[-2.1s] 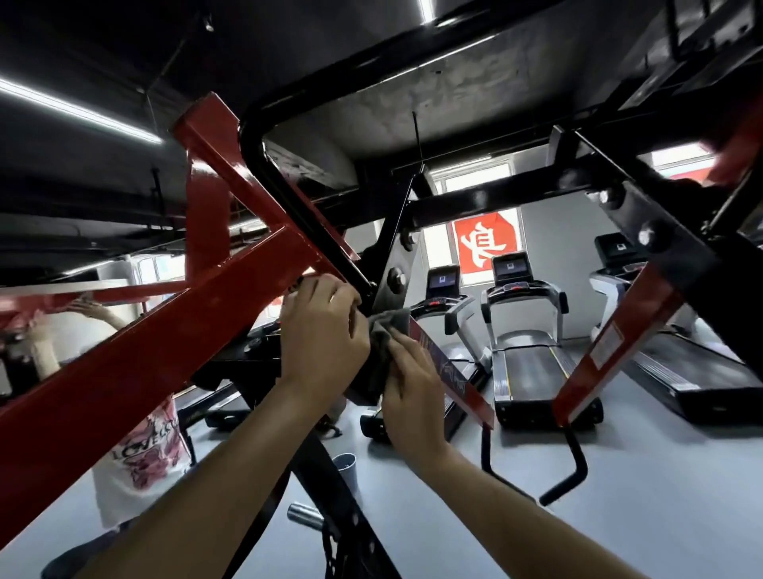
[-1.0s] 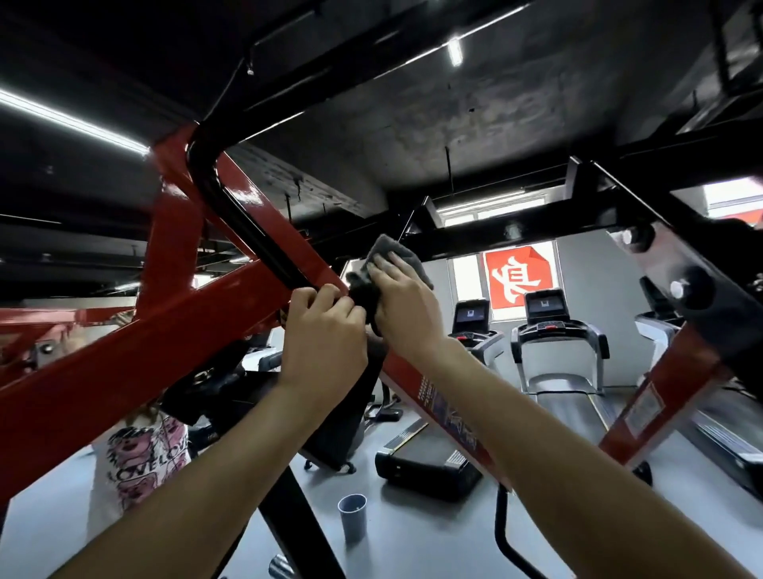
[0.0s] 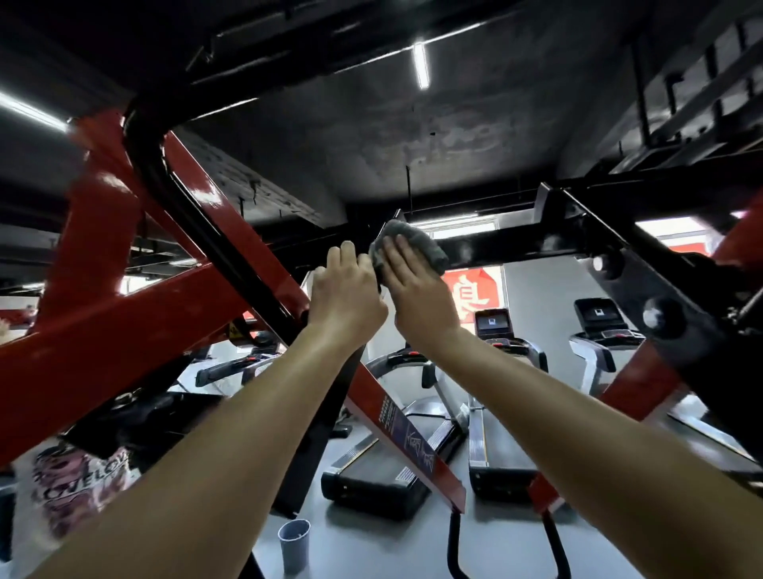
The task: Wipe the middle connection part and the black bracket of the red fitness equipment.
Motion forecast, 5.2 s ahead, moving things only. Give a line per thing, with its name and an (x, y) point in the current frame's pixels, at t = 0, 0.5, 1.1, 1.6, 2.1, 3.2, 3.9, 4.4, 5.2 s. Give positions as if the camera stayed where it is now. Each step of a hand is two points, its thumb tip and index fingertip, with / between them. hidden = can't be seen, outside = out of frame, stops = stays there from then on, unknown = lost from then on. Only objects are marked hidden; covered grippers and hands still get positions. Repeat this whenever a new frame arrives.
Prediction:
gray cleaning cloth: (408, 245) (523, 252) (559, 232) (481, 227) (557, 214) (372, 239) (349, 286) (326, 307) (184, 411)
left hand: (371, 286)/(360, 272) (373, 296)/(369, 272) (386, 310)/(368, 261) (383, 311)/(368, 254) (381, 314)/(365, 258) (367, 305)/(359, 275) (340, 368)/(363, 362) (301, 439)/(319, 435) (152, 411)/(160, 396)
right hand: (404, 290)/(387, 252) (485, 310)/(511, 243) (521, 296)/(557, 226) (423, 239)/(431, 251) (524, 226)/(528, 241) (362, 266)/(348, 268) (355, 300)/(329, 296) (342, 333)/(315, 317) (263, 429)/(226, 407)

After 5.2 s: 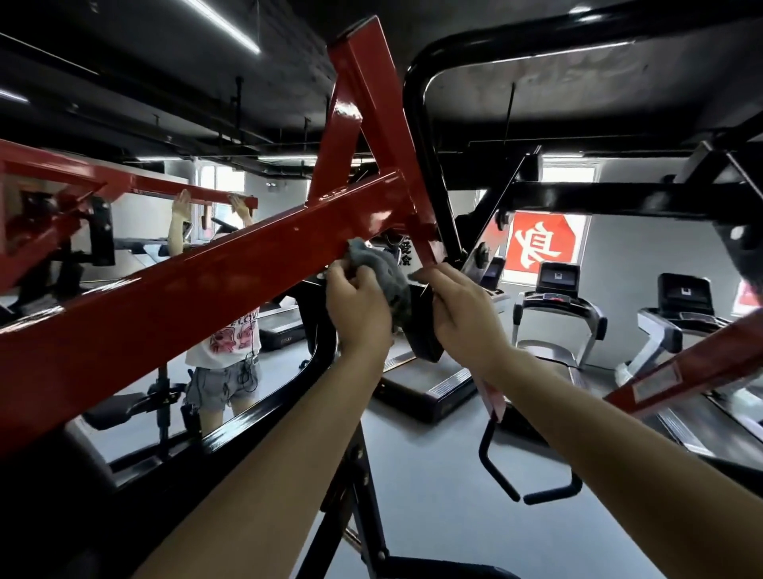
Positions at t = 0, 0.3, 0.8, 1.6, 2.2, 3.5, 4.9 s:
gray cleaning cloth: (381, 276) (401, 279) (356, 266) (311, 284) (323, 261) (310, 351) (300, 360)
left hand: (364, 271)/(366, 263) (406, 298)/(417, 289) (348, 278)/(351, 294) (318, 295)/(324, 310) (313, 270)/(326, 264) (315, 357)/(303, 315) (275, 357)/(284, 360)
right hand: (442, 297)/(413, 279) (445, 295)/(421, 277) (432, 293)/(416, 284) (386, 278)/(389, 284) (387, 283)/(388, 289) (329, 367)/(315, 360) (333, 371)/(332, 371)

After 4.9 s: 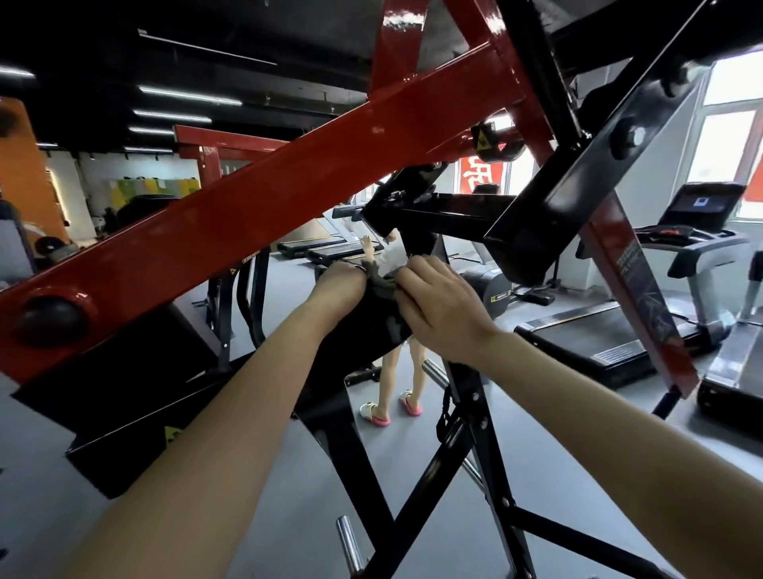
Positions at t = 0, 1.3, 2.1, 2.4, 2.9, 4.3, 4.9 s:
gray cleaning cloth: (379, 282) (249, 367) (157, 437) (189, 314) (39, 412) (185, 462) (328, 350)
left hand: (359, 279)/(370, 284) (158, 431)/(177, 413) (90, 455)/(107, 438) (21, 452)/(40, 424) outside (120, 416)/(139, 408) (281, 333)/(302, 316)
right hand: (406, 292)/(408, 293) (242, 383)/(234, 354) (155, 474)/(144, 454) (218, 359)/(203, 317) (63, 425)/(62, 418) (103, 513)/(134, 460) (283, 395)/(320, 353)

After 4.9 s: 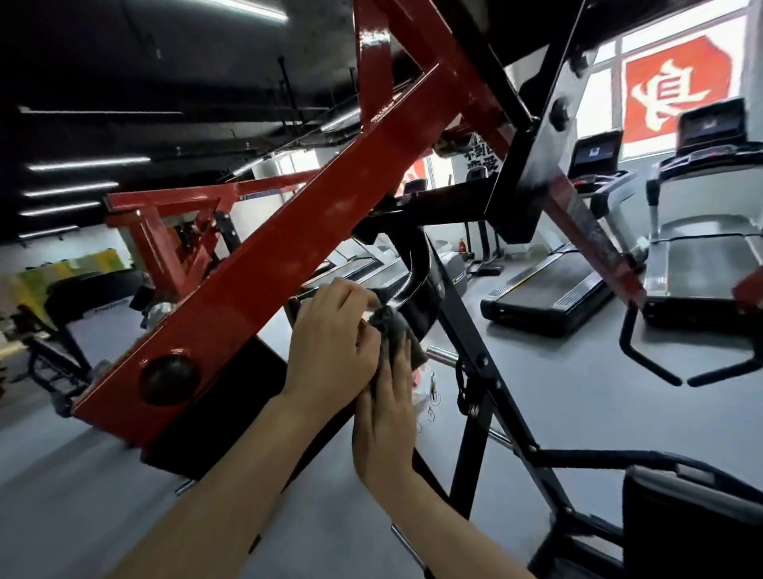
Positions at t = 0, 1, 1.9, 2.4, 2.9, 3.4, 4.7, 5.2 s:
gray cleaning cloth: (395, 333) (441, 240) (443, 233) (434, 272) (389, 373) (391, 346) (398, 403) (398, 432)
left hand: (361, 326)/(374, 308) (435, 255)/(427, 254) (430, 247)/(429, 245) (408, 281)/(420, 275) (355, 369)/(358, 329) (357, 349)/(350, 339) (369, 399)/(353, 365) (383, 449)/(389, 437)
right hand: (370, 381)/(388, 338) (448, 255)/(429, 259) (446, 245)/(432, 241) (441, 313)/(437, 281) (384, 414)/(383, 378) (373, 398)/(377, 353) (388, 435)/(389, 403) (395, 462)/(387, 431)

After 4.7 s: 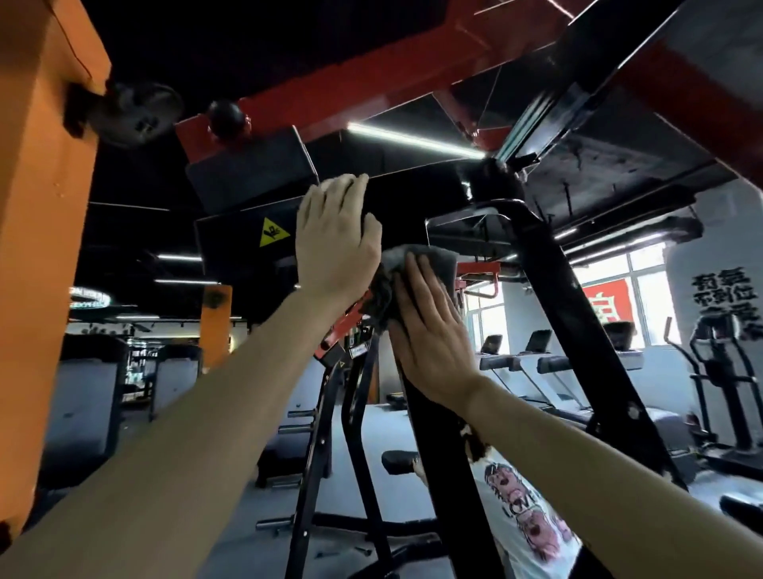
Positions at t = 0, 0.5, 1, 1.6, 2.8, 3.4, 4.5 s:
gray cleaning cloth: (414, 275) (421, 356) (416, 288) (422, 345) (471, 548) outside outside
left hand: (366, 213)/(364, 183) (381, 326)/(390, 307) (358, 277)/(398, 290) (376, 357)/(403, 349) (431, 563)/(431, 531) outside outside
right hand: (395, 317)/(404, 271) (405, 394)/(409, 351) (401, 324)/(414, 283) (414, 378)/(419, 338) outside/(459, 533) outside outside/(597, 564)

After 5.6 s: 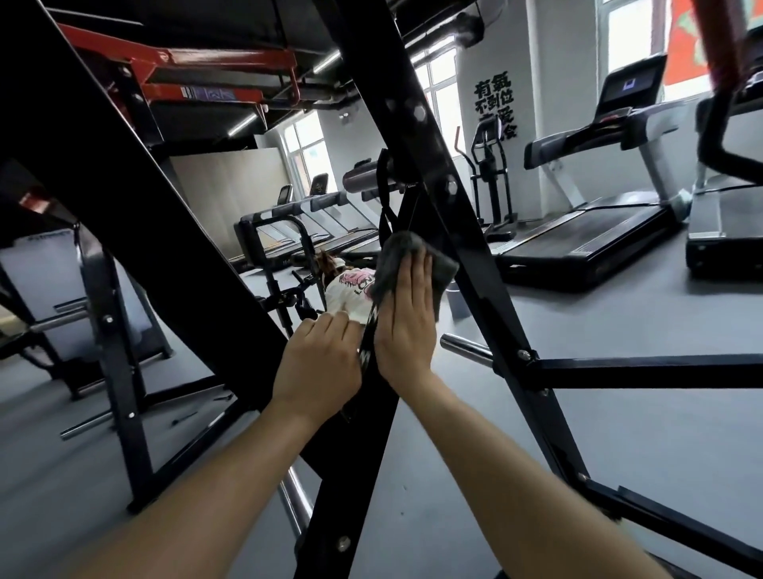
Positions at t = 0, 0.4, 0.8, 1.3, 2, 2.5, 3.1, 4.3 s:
gray cleaning cloth: (412, 269) (399, 326) (344, 512) (311, 568) outside outside outside outside
left hand: (349, 342)/(349, 338) (347, 378)/(352, 377) (291, 528)/(304, 521) outside outside outside outside outside
right hand: (390, 289)/(413, 251) (389, 354)/(402, 315) (335, 553)/(338, 503) outside/(322, 574) outside outside outside outside

